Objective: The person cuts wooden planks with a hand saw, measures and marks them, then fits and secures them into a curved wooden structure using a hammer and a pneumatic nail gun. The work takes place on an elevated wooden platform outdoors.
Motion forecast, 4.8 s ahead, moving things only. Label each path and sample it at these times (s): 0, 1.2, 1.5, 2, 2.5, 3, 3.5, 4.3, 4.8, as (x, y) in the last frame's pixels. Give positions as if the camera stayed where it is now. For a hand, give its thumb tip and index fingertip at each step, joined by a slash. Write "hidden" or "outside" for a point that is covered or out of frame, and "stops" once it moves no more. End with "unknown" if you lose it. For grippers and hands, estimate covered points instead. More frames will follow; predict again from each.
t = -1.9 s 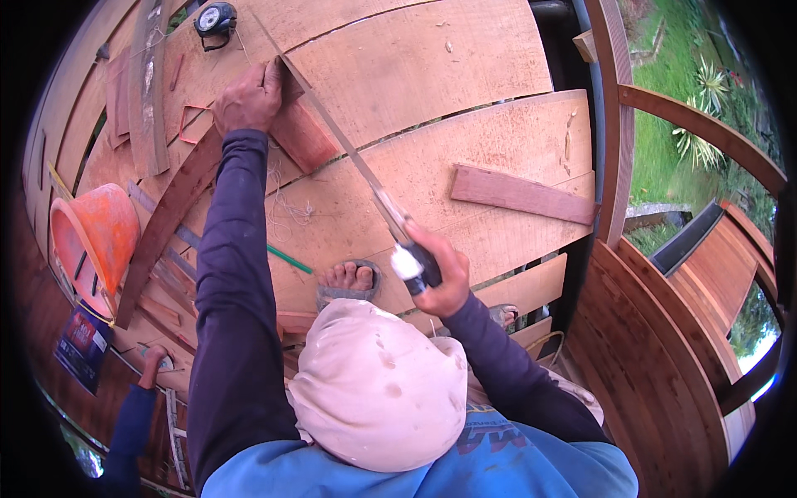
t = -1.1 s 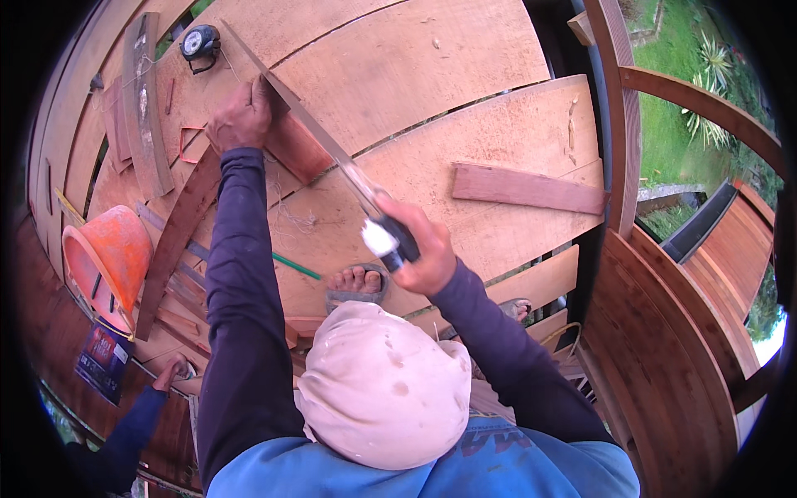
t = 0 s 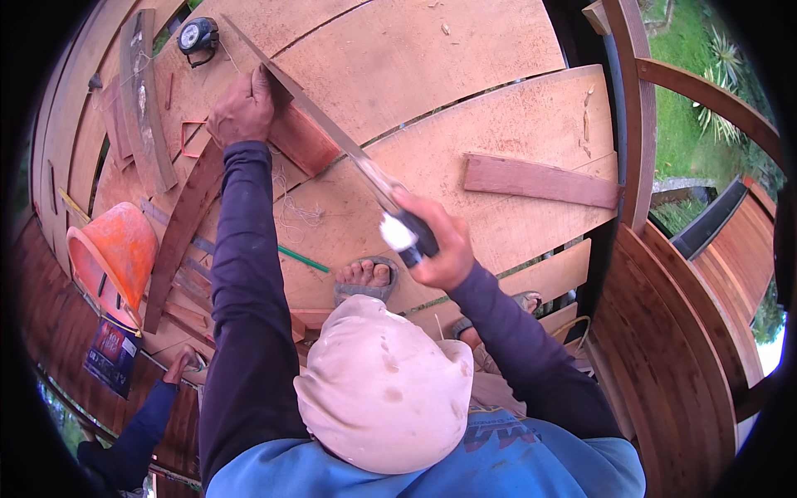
hand saw: (345, 143) (368, 173) (333, 134) (374, 174) (382, 183) (363, 159) (329, 126) (362, 148) (323, 118)
left hand: (263, 68)/(251, 88) (260, 68)/(249, 88) (261, 67)/(250, 87) (258, 65)/(246, 87) (257, 64)/(245, 85) (258, 63)/(246, 84) (259, 63)/(248, 81) (249, 53)/(239, 69) (248, 51)/(238, 74)
right hand: (397, 235)/(393, 189) (429, 272)/(426, 234) (395, 235)/(390, 188) (429, 265)/(430, 228) (435, 273)/(438, 238) (412, 246)/(415, 206) (389, 221)/(389, 175) (409, 234)/(415, 195) (383, 214)/(385, 175)

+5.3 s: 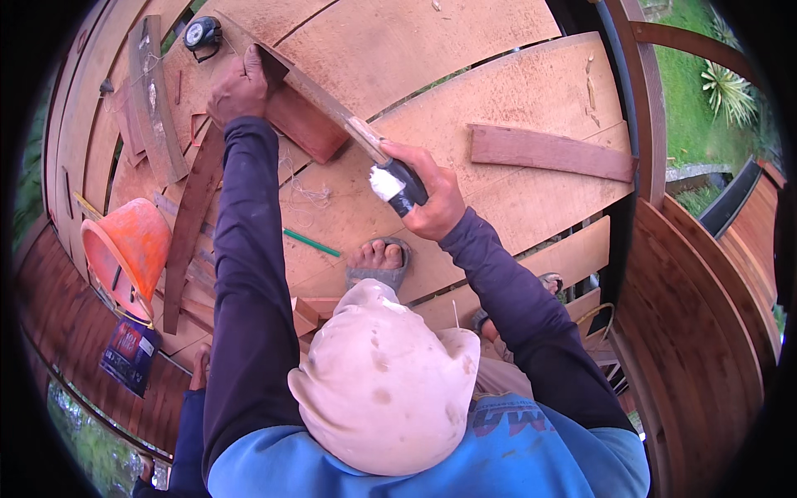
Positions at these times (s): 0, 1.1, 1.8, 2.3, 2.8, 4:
hand saw: (331, 107) (323, 105) (352, 144) (342, 91) (370, 83) (376, 120)
long reddish-brown plank: (199, 187) (200, 216) (192, 225) (192, 222) (222, 245) (246, 261)
left hand: (252, 47)/(244, 66) (257, 43)/(254, 64) (233, 37)/(240, 61) (241, 30)/(244, 55) (349, 84)/(331, 104) (280, 293)/(188, 262)
right hand: (393, 195)/(389, 151) (401, 231)/(399, 181) (412, 246)/(418, 201) (414, 192)/(411, 141) (413, 196)/(393, 167) (513, 86)/outside

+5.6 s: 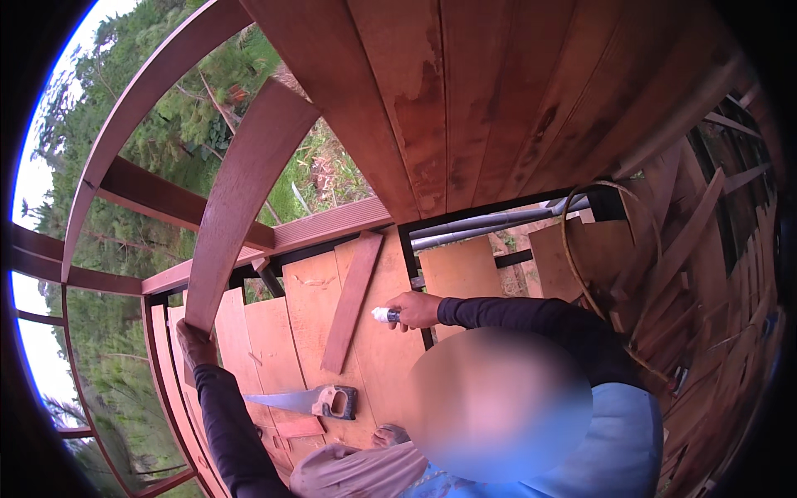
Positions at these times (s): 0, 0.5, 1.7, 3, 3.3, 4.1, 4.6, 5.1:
long reddish-brown plank: (237, 193) (247, 180) (311, 172) (276, 179) (304, 164) hidden hidden (387, 178)
left hand: (210, 335)/(187, 319) (215, 310)/(207, 280) (294, 196)/(287, 185) (270, 200)/(269, 190) (300, 216)/(315, 154) (349, 171)/(351, 160) (347, 174)/(352, 157) (340, 202)/(346, 182)
right hand: (392, 315)/(390, 321) (414, 334)/(412, 339) (364, 306)/(350, 301) (293, 219)/(303, 177) (359, 240)/(346, 231) (672, 128)/(668, 112) (645, 130)/(632, 124) (677, 111)/(660, 96)

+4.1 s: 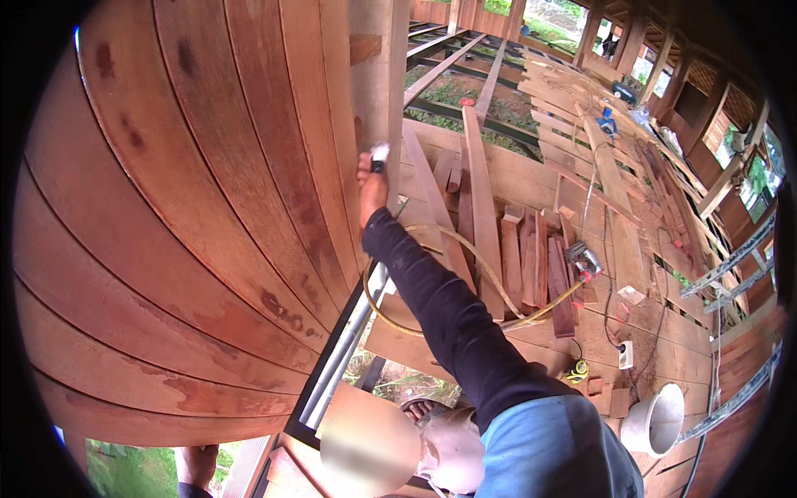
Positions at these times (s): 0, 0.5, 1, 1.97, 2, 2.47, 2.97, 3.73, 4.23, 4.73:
long reddish-brown plank: hidden hidden (226, 458) (191, 496) (191, 491) (216, 480) (201, 481) (183, 490) (172, 488) (185, 472)
left hand: (215, 439)/(208, 430) (216, 443)/(206, 428) (232, 467)/(221, 449) (210, 445)/(207, 437) (211, 439)/(207, 430) (228, 441)/(222, 432) (219, 434)/(215, 429) (205, 440)/(181, 420) (206, 443)/(200, 434) (196, 445)/(186, 442)
right hand: (376, 162)/(363, 152) (364, 181)/(352, 188) (369, 143)/(346, 149) (393, 149)/(379, 149) (401, 144)/(387, 144) (391, 152)/(377, 151) (379, 146)/(365, 149) (382, 133)/(380, 143) (380, 145)/(370, 151) (372, 148)/(365, 148)

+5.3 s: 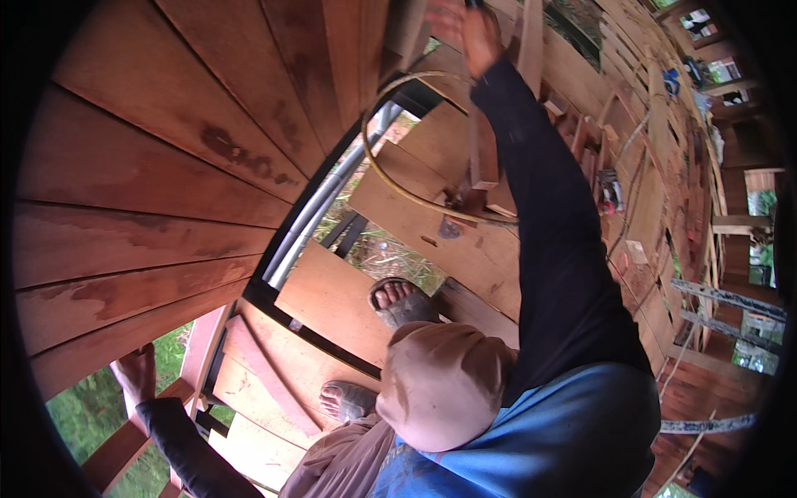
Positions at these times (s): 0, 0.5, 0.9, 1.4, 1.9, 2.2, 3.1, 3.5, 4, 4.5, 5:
wooden-handled hatchet hammer: (463, 228) (463, 228) (463, 228) (490, 250) (512, 263) (482, 282) outside outside outside outside outside
right hand: (470, 9)/(445, 3) (499, 261)/(513, 238) (508, 248)/(523, 227) (488, 271)/(504, 253) (483, 295)/(496, 277) (476, 307)/(467, 303) outside outside (497, 0)/outside (493, 1)/outside outside

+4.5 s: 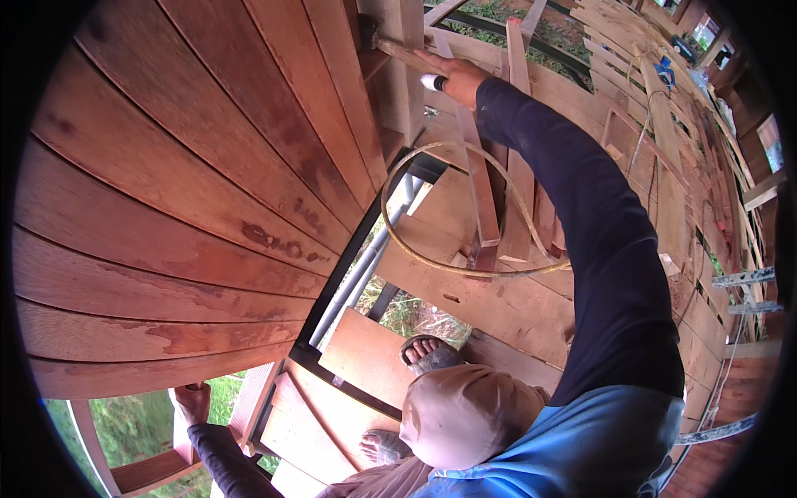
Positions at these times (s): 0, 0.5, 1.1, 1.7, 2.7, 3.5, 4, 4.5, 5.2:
long reddish-brown plank: (182, 431) (182, 425) (181, 429) (181, 431) (180, 433) (180, 431) (182, 434) (192, 425) (191, 404)
wooden-handled hatchet hammer: (403, 54) (415, 27) (410, 30) (407, 44) (405, 32) (404, 57) (413, 53) (460, 157) (316, 412)
left hand: (197, 383)/(192, 380) (201, 383)/(195, 380) (200, 383)/(195, 380) (199, 385)/(193, 382) (201, 390)/(194, 384) (206, 385)/(198, 375) (208, 388)/(201, 377) (203, 379)/(190, 363) (201, 364)/(191, 351)
right hand: (443, 75)/(417, 40) (445, 69)/(427, 33) (440, 70)/(426, 34) (445, 79)/(426, 46) (435, 75)/(421, 38) (437, 81)/(421, 49) (438, 88)/(425, 57) (471, 192)/(467, 180) (333, 414)/(332, 413)

